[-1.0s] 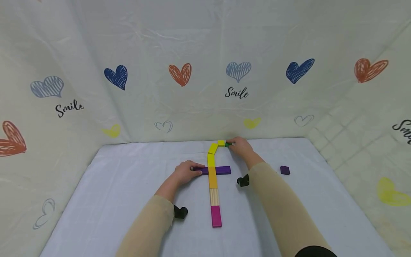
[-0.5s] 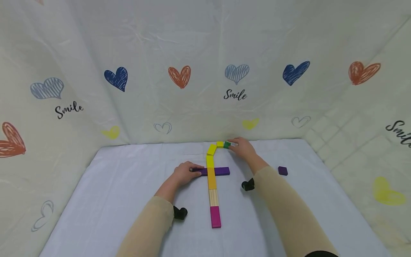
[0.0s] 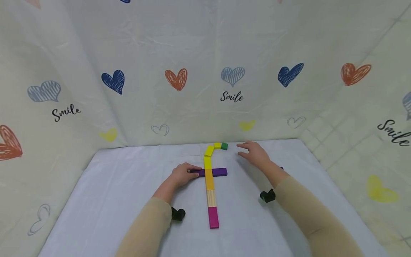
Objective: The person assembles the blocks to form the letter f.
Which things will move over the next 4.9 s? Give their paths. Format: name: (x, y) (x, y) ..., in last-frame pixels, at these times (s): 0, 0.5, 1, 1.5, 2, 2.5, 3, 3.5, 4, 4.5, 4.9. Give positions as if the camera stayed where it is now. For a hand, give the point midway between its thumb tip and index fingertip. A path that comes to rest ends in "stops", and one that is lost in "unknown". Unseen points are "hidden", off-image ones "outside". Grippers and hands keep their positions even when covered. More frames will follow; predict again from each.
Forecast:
small purple block: (279, 170) (279, 170) (279, 170) (279, 171) (277, 170) (268, 164) (253, 158) (238, 154) (232, 152) stops
right hand: (244, 150) (268, 161) (283, 168) (285, 172) (283, 170) (274, 164) (259, 158) (244, 155) (238, 153) stops

